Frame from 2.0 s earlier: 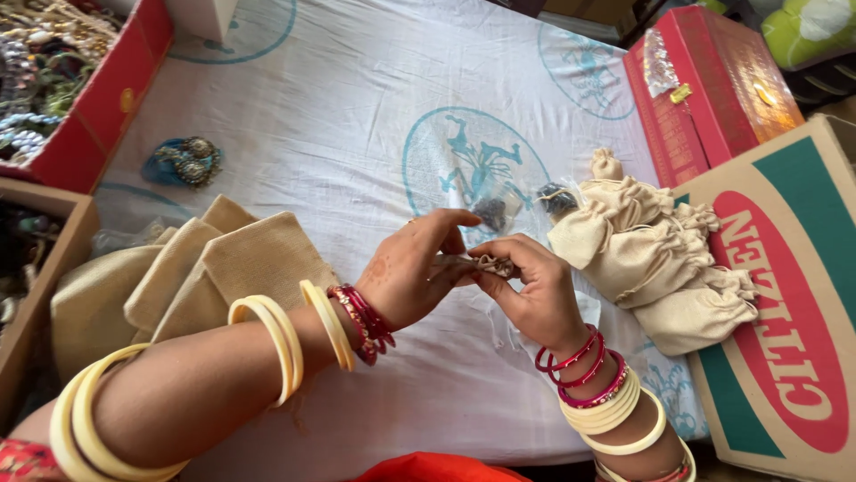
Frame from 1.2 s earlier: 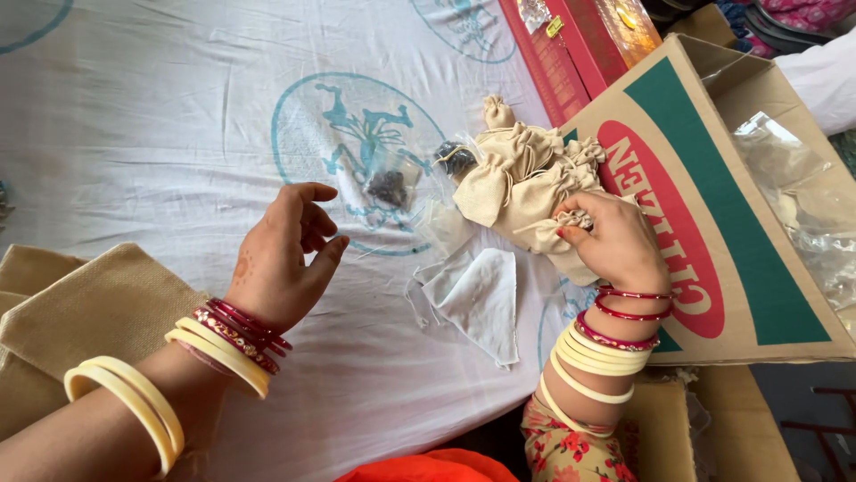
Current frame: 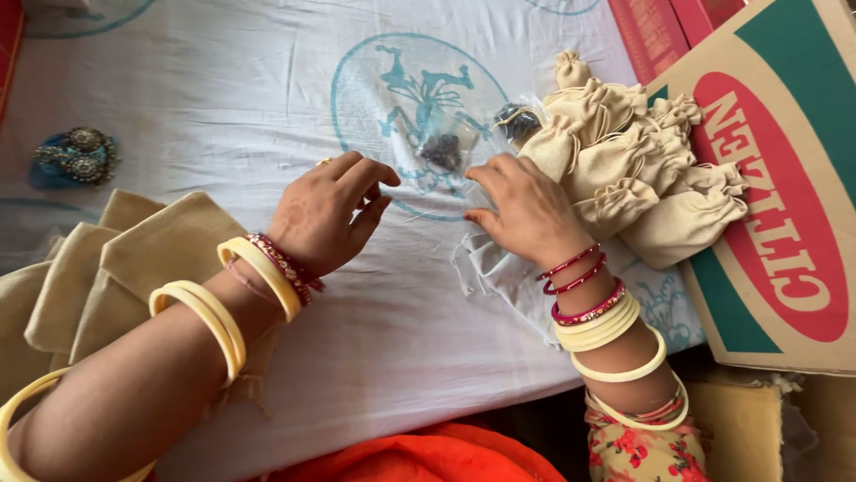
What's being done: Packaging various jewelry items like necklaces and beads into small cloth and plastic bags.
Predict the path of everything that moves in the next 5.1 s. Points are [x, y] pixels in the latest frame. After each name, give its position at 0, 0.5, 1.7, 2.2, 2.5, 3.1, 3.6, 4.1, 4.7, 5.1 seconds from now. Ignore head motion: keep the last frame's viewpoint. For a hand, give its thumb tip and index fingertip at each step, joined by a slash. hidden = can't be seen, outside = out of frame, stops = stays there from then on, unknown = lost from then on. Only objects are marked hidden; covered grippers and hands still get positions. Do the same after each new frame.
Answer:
beige burlap drawstring pouch: [174, 252] [174, 252] [174, 252] [224, 304] [288, 162] [304, 167] [309, 177] [314, 179] [377, 213] [390, 204]
clear plastic packet of dark beads: [443, 150] [443, 150] [443, 150] [443, 150] [443, 150] [443, 150] [445, 197] [447, 196] [452, 203] [430, 176]
right hand: [470, 213]/[471, 174] [471, 217]/[474, 213] [419, 216]/[415, 211] [422, 233]/[423, 231] [415, 233]/[420, 231] [446, 184]/[454, 143] [453, 206]/[458, 175] [456, 201]/[459, 178] [458, 212]/[456, 188] [439, 232]/[451, 156]

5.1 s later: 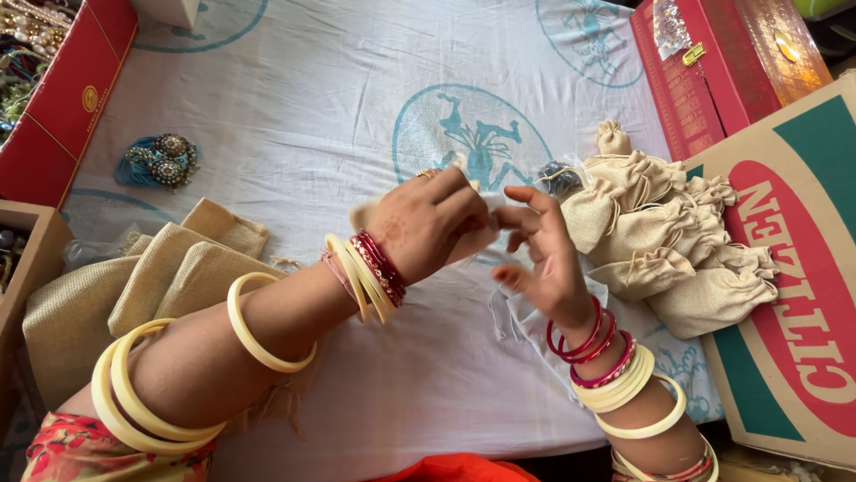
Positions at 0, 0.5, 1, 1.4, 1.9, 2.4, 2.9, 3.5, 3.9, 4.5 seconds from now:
beige burlap drawstring pouch: [448, 234] [471, 255] [481, 213] [487, 212] [497, 217] [514, 217] [489, 240] [686, 275] [674, 322] [661, 302]
left hand: [485, 233]/[476, 220] [475, 216]/[480, 208] [453, 180]/[466, 181] [462, 191]/[475, 176] [455, 206]/[448, 197] [443, 215]/[444, 197] [482, 251]/[485, 225] [453, 230]/[445, 195] [441, 217]/[438, 197] [428, 206]/[438, 193]
right hand: [483, 265]/[501, 197] [497, 249]/[506, 235] [511, 244]/[543, 206] [522, 229]/[526, 218] [557, 223]/[552, 220] [632, 208]/[613, 207] [518, 271]/[544, 207] [692, 260]/[726, 221] [703, 318]/[723, 287] [484, 245]/[488, 226]

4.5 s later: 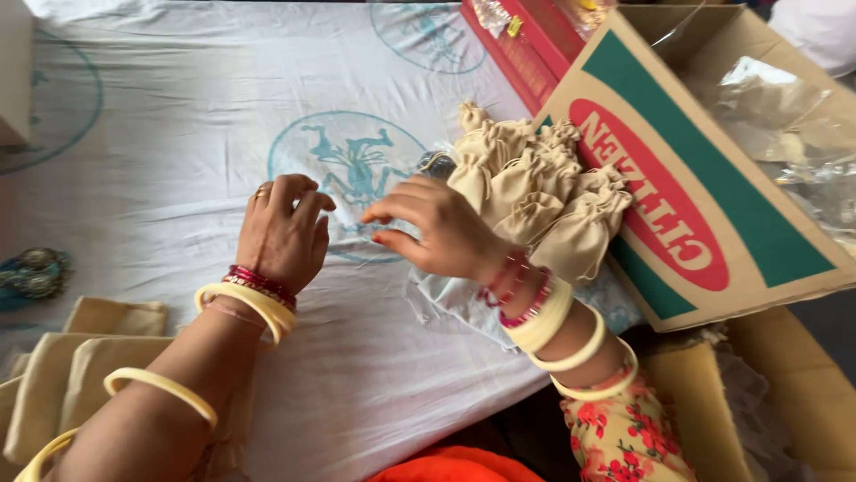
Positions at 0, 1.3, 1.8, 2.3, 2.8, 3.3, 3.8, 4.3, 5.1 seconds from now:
beige burlap drawstring pouch: [134, 382] [134, 382] [284, 304] [299, 290] [302, 294] [310, 290] [314, 282] [316, 279] [322, 256]
clear plastic packet of blue-black beads: [436, 165] [436, 165] [436, 165] [381, 167] [372, 195] [344, 207] [349, 217] [343, 225] hidden
left hand: [324, 221]/[328, 207] [254, 295]/[253, 281] [306, 266]/[297, 248] [340, 275]/[356, 253] [342, 274]/[354, 255] [325, 254]/[336, 242] [327, 248]/[337, 232] [317, 238]/[328, 228] [336, 241]/[319, 201]
right hand: [375, 239]/[372, 221] [336, 253]/[334, 249] [401, 185]/[408, 133] [389, 184]/[404, 156] [379, 205]/[392, 180] [364, 215]/[361, 190] [370, 218]/[364, 202] [367, 226]/[355, 211] [358, 254]/[357, 215]

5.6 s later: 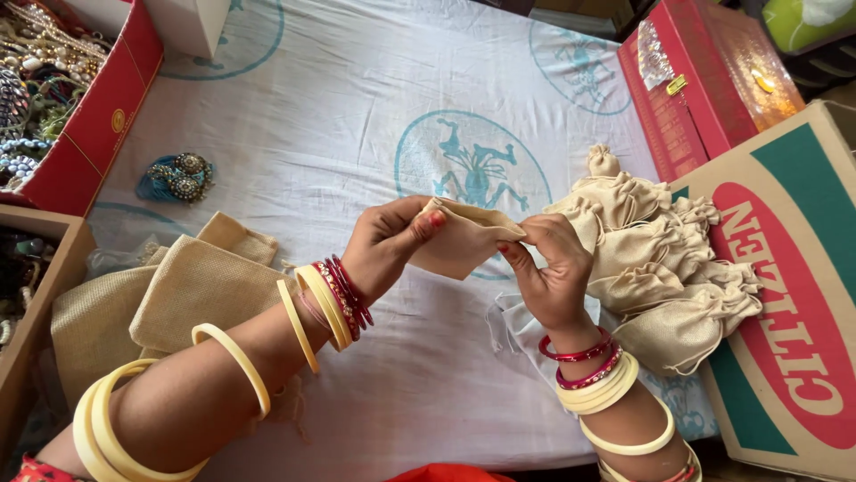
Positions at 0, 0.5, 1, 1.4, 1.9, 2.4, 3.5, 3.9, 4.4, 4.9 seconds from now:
beige burlap drawstring pouch: [461, 240] [454, 245] [439, 255] [467, 253] [476, 267] [466, 263] [478, 260] [567, 208] [580, 207] [580, 207]
small cream drawstring pouch: [578, 222] [578, 222] [578, 222] [578, 222] [578, 222] [558, 217] [554, 180] stops
left hand: [440, 217]/[456, 209] [427, 202]/[423, 199] [377, 158]/[362, 177] [446, 277]/[460, 194] [452, 269]/[448, 218] [455, 287]/[446, 220] [443, 286]/[461, 231] [442, 277]/[451, 218] [437, 273]/[446, 216] [440, 268]/[447, 213]
right hand: [497, 242]/[513, 231] [527, 219]/[536, 215] [503, 282]/[508, 276] [534, 258]/[525, 257] [537, 231]/[522, 220] [563, 216]/[564, 180] [494, 249]/[495, 206] [583, 200]/[606, 164] [521, 249]/[537, 215] [509, 253]/[497, 236]

